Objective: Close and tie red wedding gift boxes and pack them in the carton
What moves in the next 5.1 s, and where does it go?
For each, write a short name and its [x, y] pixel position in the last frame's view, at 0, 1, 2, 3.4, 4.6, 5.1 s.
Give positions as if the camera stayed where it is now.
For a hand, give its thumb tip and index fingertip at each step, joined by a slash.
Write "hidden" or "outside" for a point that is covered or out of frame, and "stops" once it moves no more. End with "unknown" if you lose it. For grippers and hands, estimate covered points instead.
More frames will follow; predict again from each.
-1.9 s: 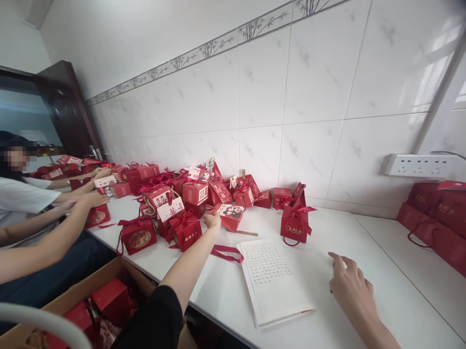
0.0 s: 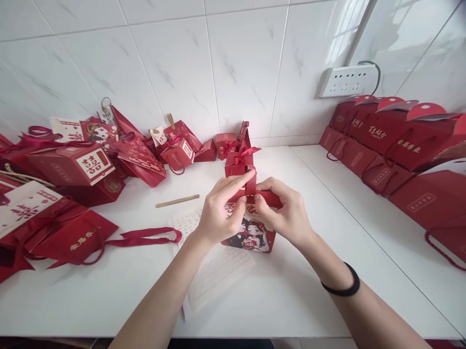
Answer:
red gift box with cartoon bride and groom: [249, 225] [245, 226] [205, 187] hidden hidden hidden
left hand: [243, 197]/[260, 172] [241, 195]/[254, 176] [173, 182]/[181, 181] outside/[86, 324] unknown
right hand: [258, 196]/[253, 197] [258, 198]/[254, 200] [284, 172]/[272, 172] outside outside outside

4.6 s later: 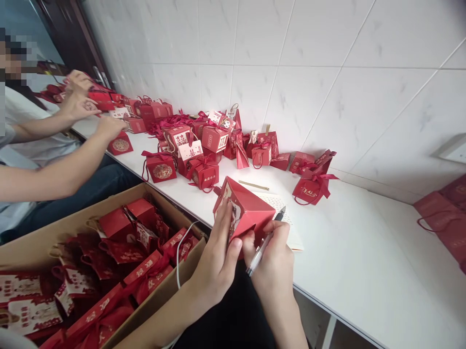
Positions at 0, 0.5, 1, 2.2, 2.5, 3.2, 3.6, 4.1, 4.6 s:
red gift box with cartoon bride and groom: [244, 211] [251, 223] [248, 221] [271, 228] [266, 230] [264, 238] [263, 245] [269, 241] [285, 233]
black and clear pen: [266, 241] [276, 262] [276, 258] hidden hidden hidden hidden hidden [333, 238]
left hand: [236, 236]/[231, 201] [230, 227]/[236, 202] unknown
right hand: [250, 232]/[264, 233] [267, 231]/[272, 238] [265, 238]/[272, 245] [271, 252]/[273, 232] [276, 234]/[268, 229] [275, 239]/[270, 246] [275, 245]/[269, 249] [268, 246]/[275, 227] [272, 254]/[307, 210]

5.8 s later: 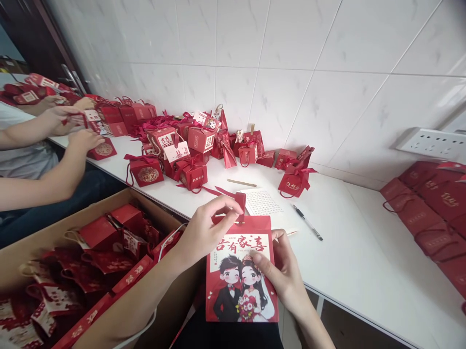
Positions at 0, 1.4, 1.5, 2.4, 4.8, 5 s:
red gift box with cartoon bride and groom: [241, 273] [244, 274] [245, 279] [250, 280] hidden [67, 263]
left hand: [237, 212]/[240, 212] [239, 225]/[261, 207] stops
right hand: [258, 249]/[269, 248] [256, 224]/[256, 228] [255, 225]/[256, 232] [256, 224]/[259, 231] [206, 284]/[206, 290] [208, 281]/[207, 288]

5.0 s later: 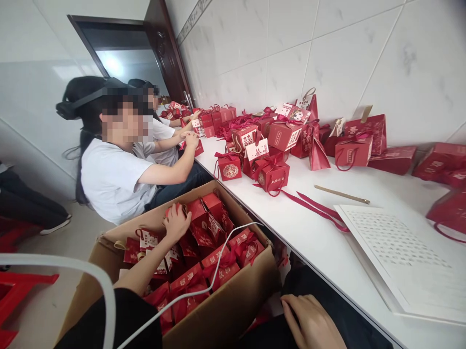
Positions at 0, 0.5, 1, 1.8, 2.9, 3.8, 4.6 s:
red floral gift box with gold characters: [317, 153] [317, 153] [317, 153] [317, 153] [316, 187] [321, 246] [309, 241]
left hand: [188, 212]/[179, 206] [192, 213]/[186, 210] [274, 201]/[280, 197] [295, 161]/[297, 150] [305, 163]/[294, 159] [334, 213]/[335, 215] [320, 205]/[307, 189]
right hand: [287, 302]/[283, 306] [287, 298]/[282, 306] [444, 310]/[422, 306] [434, 292]/[415, 292] [461, 296]/[438, 298] [349, 228]/[338, 219] [325, 224]/[327, 222]

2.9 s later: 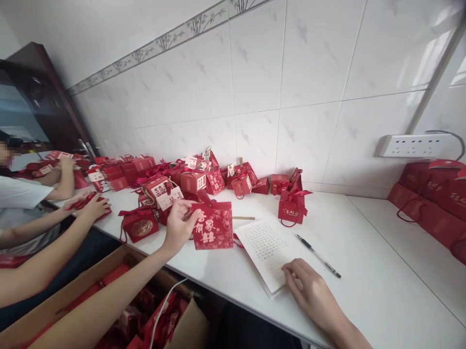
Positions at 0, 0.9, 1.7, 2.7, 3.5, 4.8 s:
red floral gift box with gold characters: [213, 225] [216, 278] [208, 279] [211, 278] [212, 282] [215, 275]
left hand: [199, 209]/[191, 208] [216, 245]/[217, 247] [208, 243]/[196, 233] [210, 247]/[219, 238] [211, 251]/[218, 241] [203, 271]/[191, 227]
right hand: [286, 267]/[284, 275] [227, 253]/[222, 248] [215, 256]/[219, 253] [220, 254]/[218, 249] [221, 253]/[217, 255] [225, 246]/[225, 253]

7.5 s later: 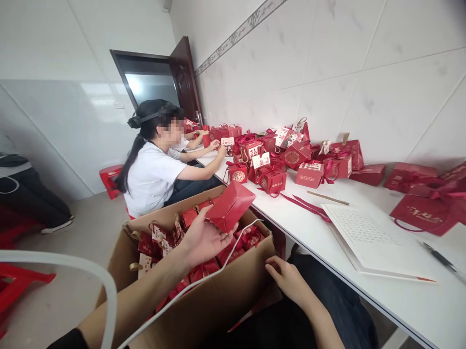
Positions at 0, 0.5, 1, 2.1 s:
red floral gift box with gold characters: [230, 206] [154, 229] [161, 237] hidden
left hand: [218, 208]/[230, 210] [136, 215]/[141, 226] [168, 211]/[165, 211] unknown
right hand: [268, 265]/[265, 267] [269, 273]/[266, 274] [267, 274]/[264, 274] [388, 256]/[379, 255]

